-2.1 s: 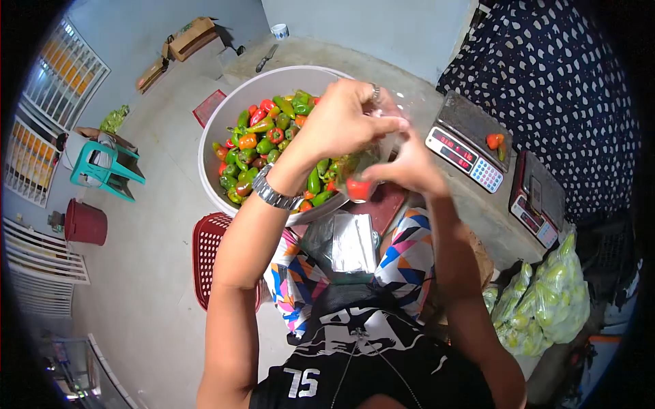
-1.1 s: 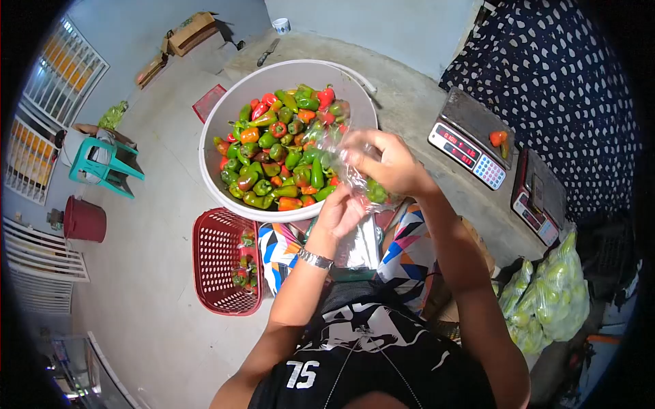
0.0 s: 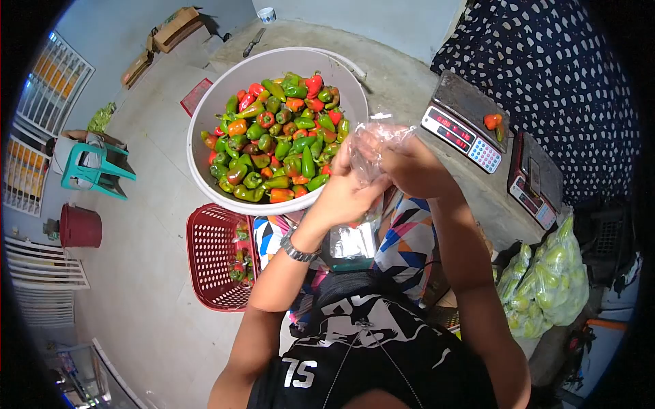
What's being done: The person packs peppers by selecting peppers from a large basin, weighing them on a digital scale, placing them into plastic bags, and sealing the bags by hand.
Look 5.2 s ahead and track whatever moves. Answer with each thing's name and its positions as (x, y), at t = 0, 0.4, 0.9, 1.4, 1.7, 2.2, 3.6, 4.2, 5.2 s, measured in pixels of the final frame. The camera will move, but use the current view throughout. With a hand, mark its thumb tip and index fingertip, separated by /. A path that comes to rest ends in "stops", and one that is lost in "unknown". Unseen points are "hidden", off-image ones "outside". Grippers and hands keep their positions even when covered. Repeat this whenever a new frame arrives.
clear plastic bag of peppers: (370, 169) (367, 220) (355, 206) (347, 252) (338, 282) (357, 262) (338, 254) (311, 242) (338, 225)
left hand: (385, 188)/(380, 171) (360, 182)/(363, 201) (362, 186)/(368, 194) (364, 216)/(365, 225) (338, 220)/(342, 214) (363, 275)/(369, 240) (343, 224)/(346, 235) (316, 237)/(317, 228) (325, 187)/(326, 184)
right hand: (359, 141)/(343, 152) (425, 85)/(415, 115) (337, 230)/(338, 181) (332, 262)/(325, 250) (326, 260)/(320, 275) (334, 238)/(338, 241) (340, 236)/(344, 214) (372, 207)/(375, 225) (356, 195)/(355, 209)

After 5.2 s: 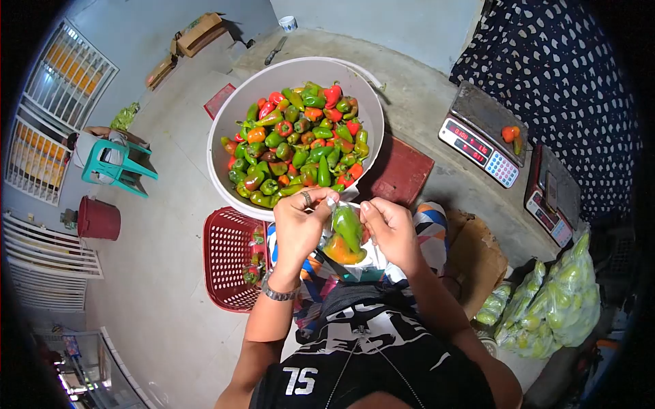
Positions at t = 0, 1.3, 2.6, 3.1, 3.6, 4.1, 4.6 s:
clear plastic bag of peppers: (345, 235) (382, 198) (407, 210) (375, 223) (368, 228) (420, 258) (358, 256)
left hand: (334, 197)/(335, 195) (377, 215)/(382, 206) (362, 204)/(367, 203) (368, 221)/(366, 218) (355, 217)/(359, 216) (382, 228)/(392, 238) (361, 238)/(362, 226)
right hand: (365, 207)/(364, 220) (396, 213)/(392, 231) (375, 224)/(364, 241) (384, 219)/(385, 233) (384, 216)/(379, 233) (382, 260)/(373, 251) (370, 241)/(368, 234)

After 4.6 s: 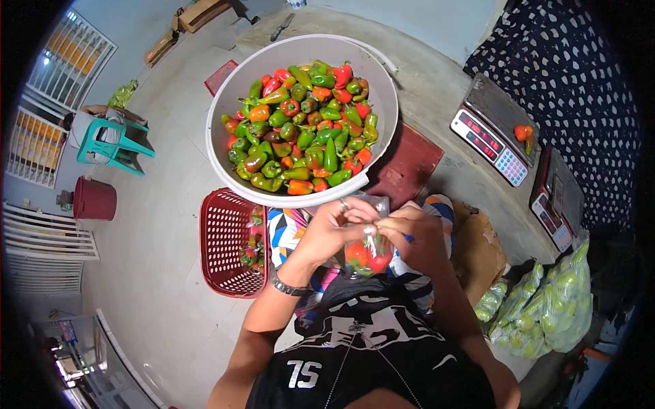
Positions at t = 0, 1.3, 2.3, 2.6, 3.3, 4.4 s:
clear plastic bag of peppers: (368, 253) (361, 262) (355, 251) (371, 245) (380, 226) (371, 216)
left hand: (372, 233)/(374, 220) (357, 243)/(361, 238) (353, 239)/(359, 231) (362, 233)/(362, 229) (364, 239)/(368, 234) (371, 236)/(371, 232)
right hand: (382, 237)/(380, 229) (374, 245)/(367, 236) (364, 236)/(367, 240) (375, 236)/(378, 231) (372, 243)/(376, 234) (377, 237)/(380, 230)

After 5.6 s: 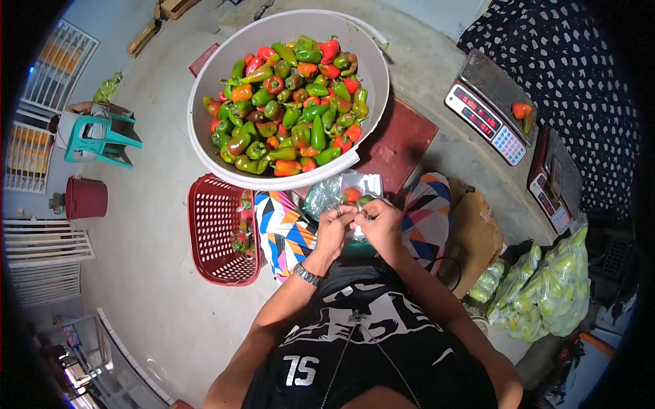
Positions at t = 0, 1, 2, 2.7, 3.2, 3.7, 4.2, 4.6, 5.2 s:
clear plastic bag of peppers: (357, 201) (352, 198) (349, 200) (358, 203) (356, 220) (251, 238) (243, 234) (241, 245) (241, 245)
empty clear plastic bag: hidden hidden hidden hidden hidden (358, 206) (357, 207) (360, 206) (376, 205)
left hand: (355, 211)/(358, 209) (356, 203)/(354, 203) (355, 205)/(355, 202) (355, 206)/(357, 204) (365, 213)/(365, 197) (245, 236)/(247, 224) (243, 237)/(243, 239) (361, 228)/(356, 208) (381, 217)/(382, 211)
right hand: (359, 213)/(364, 211) (351, 211)/(355, 192) (354, 214)/(356, 201) (361, 207)/(363, 201) (355, 202)/(356, 203) (359, 209)/(364, 200) (363, 204)/(364, 200) (373, 213)/(378, 210) (385, 226)/(390, 215)

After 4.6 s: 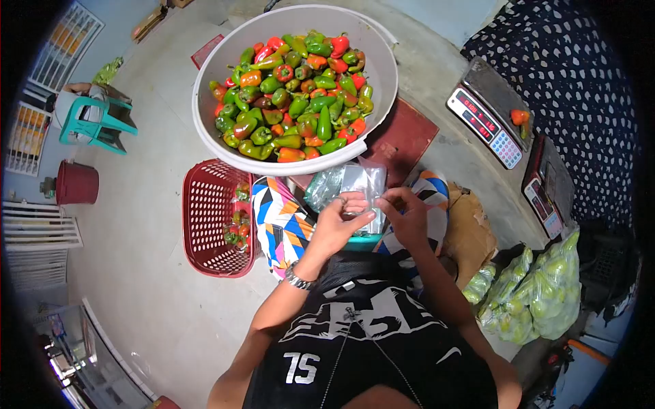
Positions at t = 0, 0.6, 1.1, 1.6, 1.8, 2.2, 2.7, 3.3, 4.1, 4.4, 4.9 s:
empty clear plastic bag: (366, 194) (382, 194) (375, 192) (389, 181) (388, 179) (381, 180) (377, 167) (376, 207) (369, 201) (365, 214) (354, 228)
left hand: (367, 216)/(361, 197) (386, 206)/(387, 201) (350, 189)/(352, 190) (354, 179)/(351, 180) (350, 179)/(345, 174) (391, 172)/(391, 159) (385, 178)/(369, 174) (349, 213)/(363, 210) (345, 204)/(363, 179) (347, 232)/(362, 209) (329, 244)/(342, 221)
right hand: (379, 203)/(383, 200) (390, 216)/(395, 205) (395, 162)/(394, 160) (429, 146)/(431, 142) (433, 147)/(434, 141) (407, 153)/(420, 146) (400, 157)/(409, 148) (400, 219)/(397, 205) (389, 201)/(387, 191) (382, 205)/(376, 191) (273, 131)/(244, 109)

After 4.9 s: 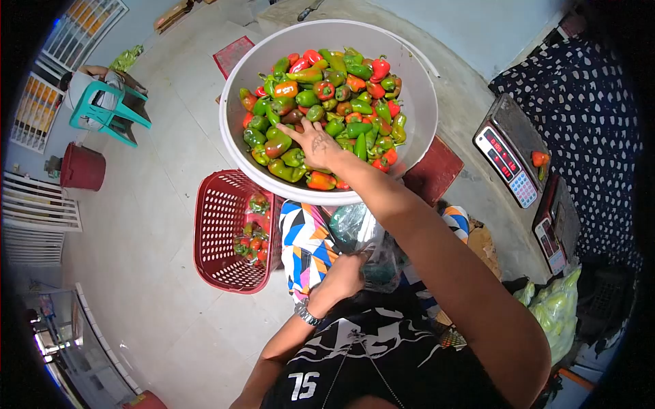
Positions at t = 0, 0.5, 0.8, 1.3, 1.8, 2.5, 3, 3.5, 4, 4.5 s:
empty clear plastic bag: (381, 262) (382, 263) (389, 261) (388, 271) stops
pair of green peppers: (285, 149) (303, 140) (413, 123) (524, 126) (520, 131) (522, 138) stops
long green-orange pepper: (542, 172) (542, 172) (542, 172) (542, 172) (542, 172) (542, 172) (542, 172) (543, 170) (550, 177) (410, 124)
left hand: (355, 276)/(369, 254) (360, 273)/(372, 253) (370, 272)/(380, 253) stops
right hand: (306, 152)/(278, 125) (311, 148)/(293, 123) (423, 121)/(397, 111) (513, 123)/(524, 114) (507, 129)/(522, 122) (443, 223)/(460, 207) (446, 221)/(460, 209) (538, 170)/(549, 170) (549, 181)/(551, 187) (423, 135)/(427, 120)

